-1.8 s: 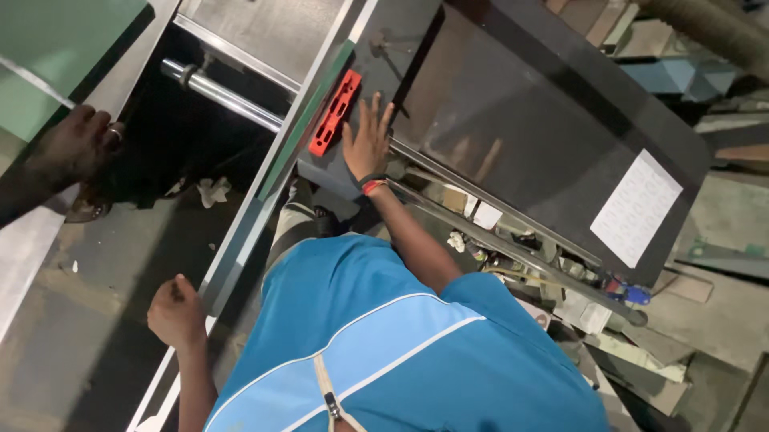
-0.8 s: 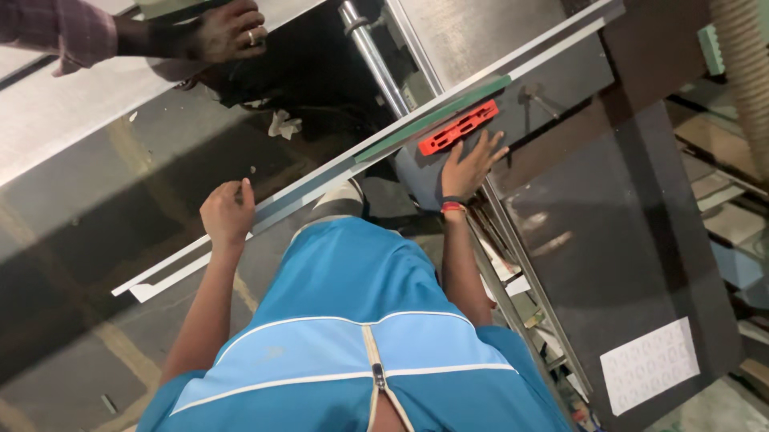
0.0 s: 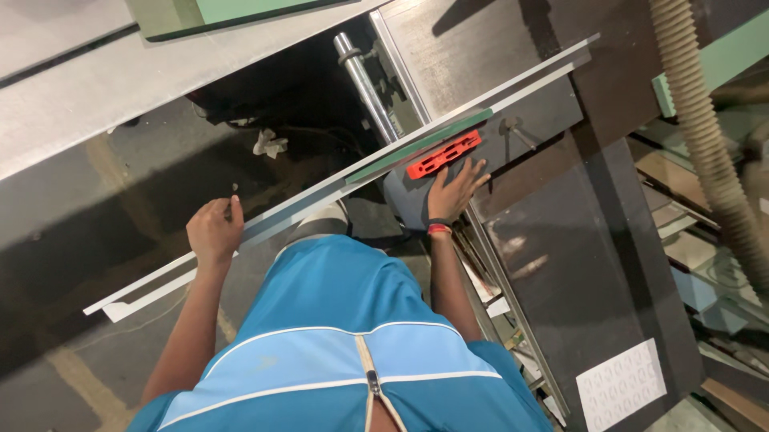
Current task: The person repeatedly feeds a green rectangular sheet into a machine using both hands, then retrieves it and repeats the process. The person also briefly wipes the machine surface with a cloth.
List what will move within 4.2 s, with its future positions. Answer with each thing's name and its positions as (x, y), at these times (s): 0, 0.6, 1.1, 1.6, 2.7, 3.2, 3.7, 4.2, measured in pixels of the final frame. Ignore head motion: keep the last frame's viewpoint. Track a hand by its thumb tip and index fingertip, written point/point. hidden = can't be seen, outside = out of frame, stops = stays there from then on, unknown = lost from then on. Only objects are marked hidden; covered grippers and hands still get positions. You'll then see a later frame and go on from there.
left hand: (234, 196)/(231, 206) (236, 196)/(232, 208) (235, 194)/(231, 204) (232, 194)/(228, 195) outside outside outside/(495, 379) (237, 216)/(233, 204)

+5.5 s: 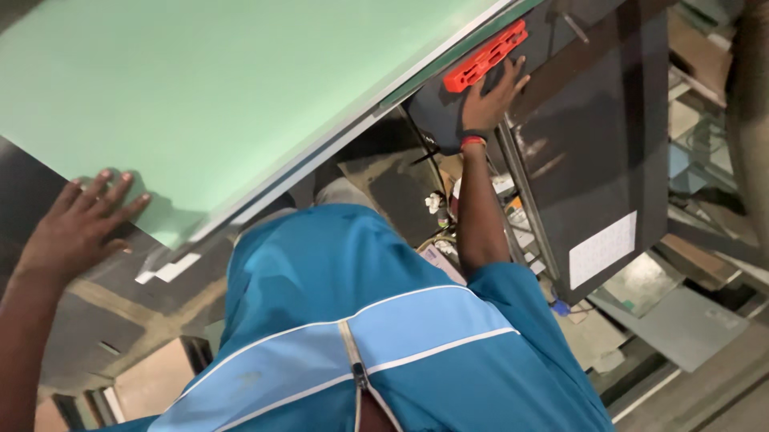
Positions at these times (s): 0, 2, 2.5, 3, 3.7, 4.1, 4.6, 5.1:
right hand: (483, 76)/(508, 56) (479, 93)/(503, 79) (475, 104)/(501, 87) (474, 105)/(499, 88) (476, 103)/(500, 86) (478, 105)/(502, 84) (479, 103)/(504, 83) (489, 104)/(515, 90)

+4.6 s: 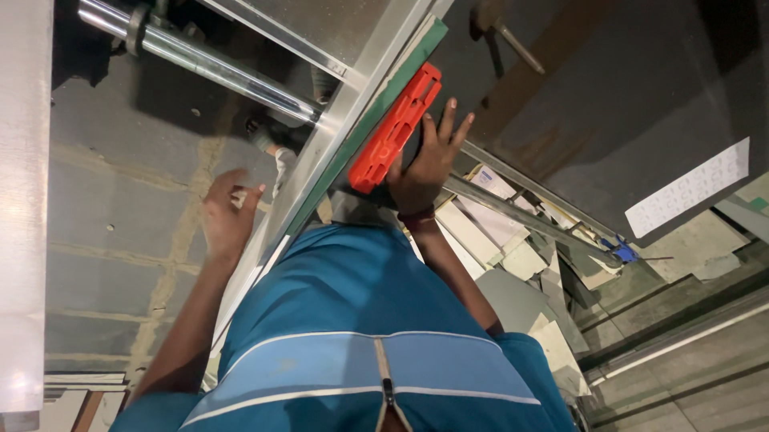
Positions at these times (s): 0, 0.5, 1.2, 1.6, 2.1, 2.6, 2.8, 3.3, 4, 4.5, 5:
left hand: (260, 188)/(249, 190) (267, 203)/(270, 201) (247, 270)/(246, 270) (281, 287)/(259, 276) (254, 287)/(233, 281) (235, 295)/(211, 292) (239, 293)/(214, 289) (262, 289)/(242, 281) (262, 291)/(240, 281) (256, 295)/(231, 285) (240, 293)/(215, 279)
right hand: (404, 145)/(429, 114) (420, 141)/(453, 113) (449, 151)/(480, 130) (463, 133)/(492, 114) (431, 137)/(460, 118) (413, 156)/(443, 137) (414, 153)/(443, 134) (434, 144)/(463, 125) (435, 145)/(464, 125) (433, 149)/(465, 131) (422, 145)/(455, 126)

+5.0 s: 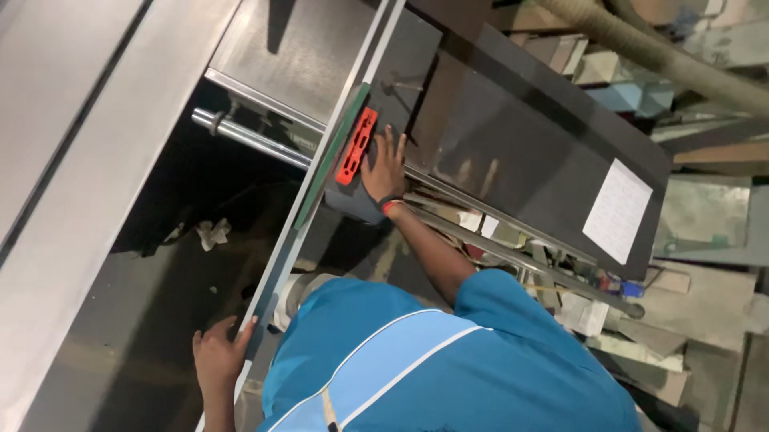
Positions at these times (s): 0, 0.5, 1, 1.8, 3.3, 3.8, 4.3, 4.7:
left hand: (253, 320)/(231, 320) (256, 321)/(247, 320) (263, 321)/(256, 318) (275, 300)/(265, 312) (272, 282)/(261, 281) unknown
right hand: (365, 157)/(377, 136) (364, 159)/(376, 138) (370, 160)/(385, 138) (370, 161)/(384, 140) (492, 25)/(512, 31) (475, 42)/(496, 33) (430, 159)/(436, 145) (379, 181)/(396, 159)

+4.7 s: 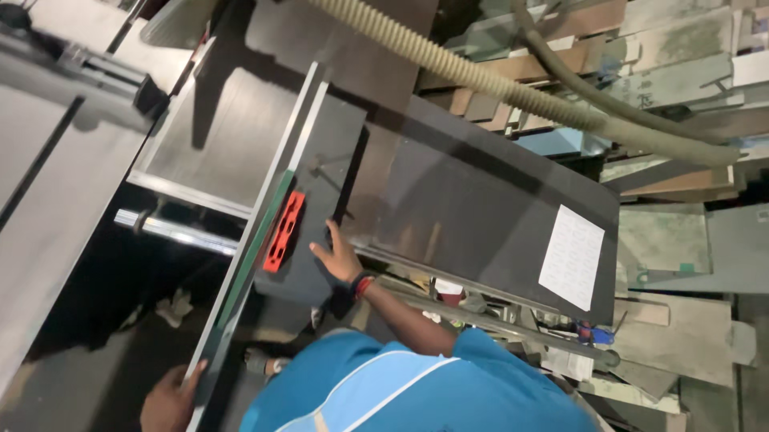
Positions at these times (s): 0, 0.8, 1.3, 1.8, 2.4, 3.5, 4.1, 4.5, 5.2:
left hand: (203, 351)/(187, 356) (193, 348)/(178, 350) (191, 347)/(186, 347) (178, 377)/(175, 374) (162, 399)/(155, 396) (184, 390)/(169, 382) (178, 393)/(164, 385) (172, 396)/(157, 387) (167, 405)/(151, 400)
right hand: (312, 247)/(330, 221) (289, 240)/(311, 218) (293, 234)/(314, 215) (297, 228)/(316, 210) (300, 220)/(319, 202) (309, 220)/(332, 201) (315, 223)/(338, 206) (311, 221)/(334, 204) (304, 220)/(325, 201)

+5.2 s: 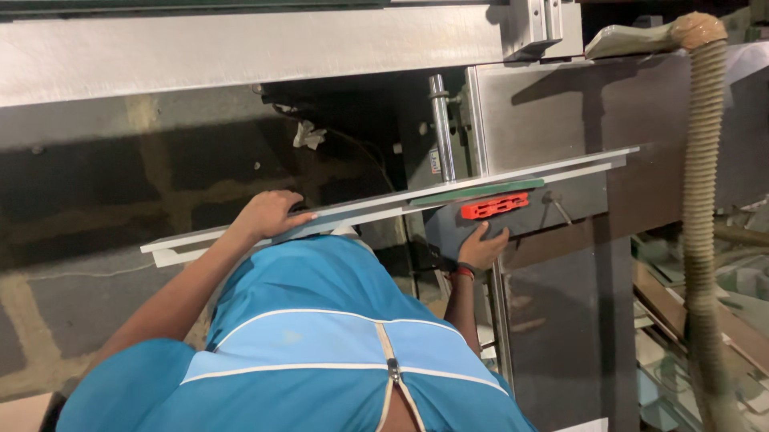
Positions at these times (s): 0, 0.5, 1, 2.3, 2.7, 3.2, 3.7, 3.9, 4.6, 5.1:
left hand: (313, 218)/(298, 199) (313, 216)/(298, 196) (315, 215)/(299, 194) (310, 221)/(294, 198) (313, 215)/(299, 181) (310, 218)/(296, 176) (310, 216)/(294, 173) stops

